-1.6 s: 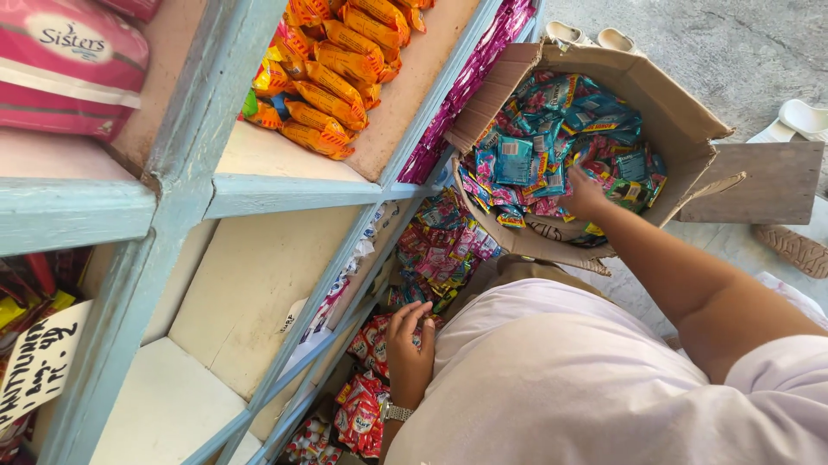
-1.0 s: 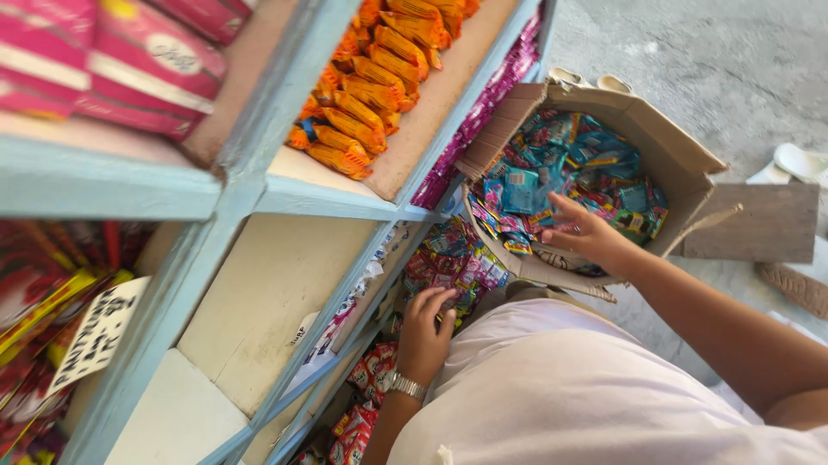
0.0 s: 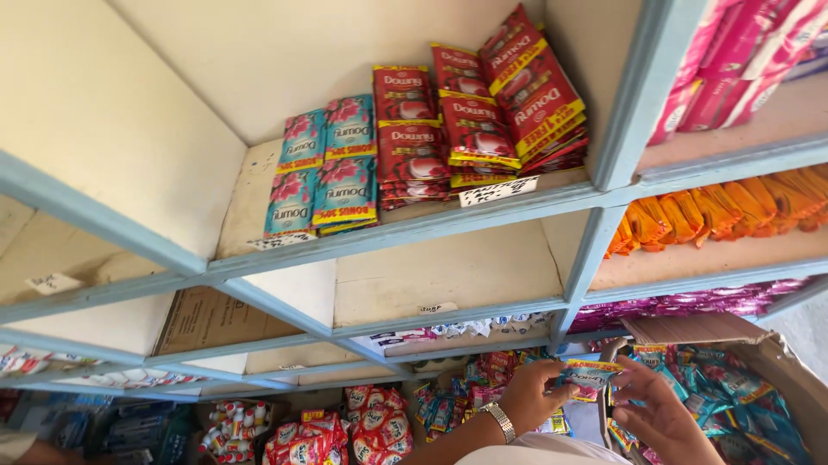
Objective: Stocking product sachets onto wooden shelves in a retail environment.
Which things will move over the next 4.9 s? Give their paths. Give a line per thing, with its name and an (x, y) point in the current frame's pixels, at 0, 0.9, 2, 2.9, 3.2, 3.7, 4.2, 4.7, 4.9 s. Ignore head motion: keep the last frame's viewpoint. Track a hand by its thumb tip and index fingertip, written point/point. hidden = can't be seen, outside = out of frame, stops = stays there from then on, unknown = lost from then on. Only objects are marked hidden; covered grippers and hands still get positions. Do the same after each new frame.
teal floral Downy sachet strip: (590, 376) (472, 374) (336, 270) (254, 211) (252, 202) (258, 209) (264, 203) stops
left hand: (578, 392)/(570, 382) (452, 381)/(442, 361) (324, 385)/(332, 344) (172, 319)/(178, 279) (209, 311)/(153, 279) (244, 310)/(203, 276) (263, 300)/(220, 265) (279, 293)/(234, 265) (277, 297)/(230, 264)
right hand: (619, 414)/(621, 365) (522, 417)/(522, 405) (300, 258)/(288, 241) (249, 169)/(243, 157) (254, 170)/(248, 150) (268, 186)/(252, 187) (272, 196)/(259, 177) (267, 191)/(257, 178) (256, 175)/(245, 160)

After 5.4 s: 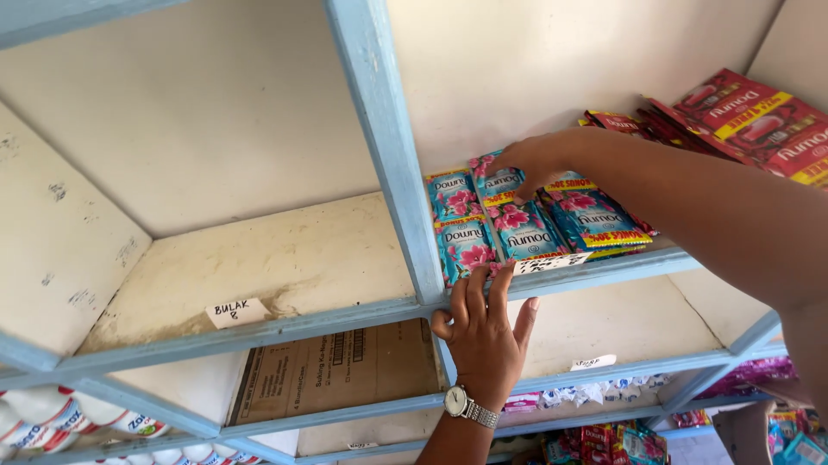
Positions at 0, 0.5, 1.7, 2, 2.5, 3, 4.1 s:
left hand: (536, 303)/(506, 266) (529, 306)/(510, 266) (701, 405)/(703, 386) outside outside outside outside
right hand: (520, 206)/(485, 175) (522, 214)/(494, 179) outside outside outside outside outside

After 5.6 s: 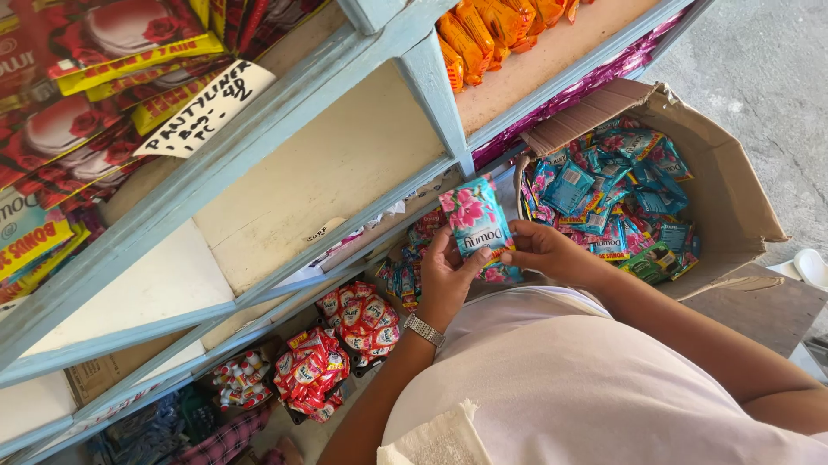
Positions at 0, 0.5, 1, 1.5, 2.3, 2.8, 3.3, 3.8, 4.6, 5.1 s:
teal floral Downy sachet strip: (479, 227) (494, 220) (453, 263) (284, 302) outside outside outside outside outside outside
left hand: (486, 251)/(472, 223) (469, 276)/(468, 257) (396, 339)/(398, 303) (199, 457)/(186, 409) outside outside outside (22, 433)/outside (41, 429)/outside outside
right hand: (504, 257)/(489, 244) (511, 216)/(511, 189) (505, 230)/(495, 214) (404, 199)/(402, 190) outside outside outside outside outside (12, 193)/outside

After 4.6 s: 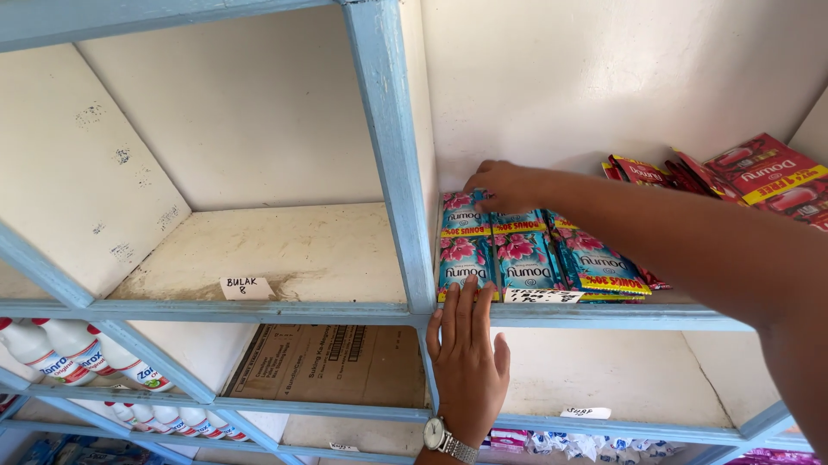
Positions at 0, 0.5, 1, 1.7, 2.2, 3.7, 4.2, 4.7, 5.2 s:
left hand: (502, 336)/(484, 287) (574, 342)/(505, 242) (575, 331)/(511, 233) (658, 360)/(623, 299) (707, 397)/(713, 350) outside outside outside outside
right hand: (476, 211)/(466, 193) (529, 225)/(524, 202) (523, 235)/(512, 203) (583, 240)/(553, 203) (596, 215)/(562, 174) outside outside outside outside

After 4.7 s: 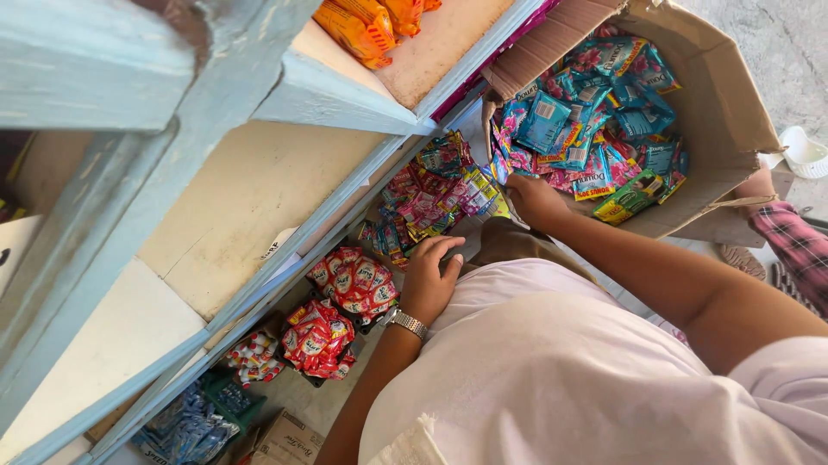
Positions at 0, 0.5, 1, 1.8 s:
teal floral Downy sachet strip: (501, 165) (458, 215) (405, 232) (341, 291)
left hand: (459, 257)/(460, 242) (463, 244)/(444, 206) (406, 244)/(406, 229) (303, 318)/(308, 309)
right hand: (511, 191)/(509, 187) (468, 246)/(462, 243) (445, 253)/(437, 219) (410, 260)/(408, 260)

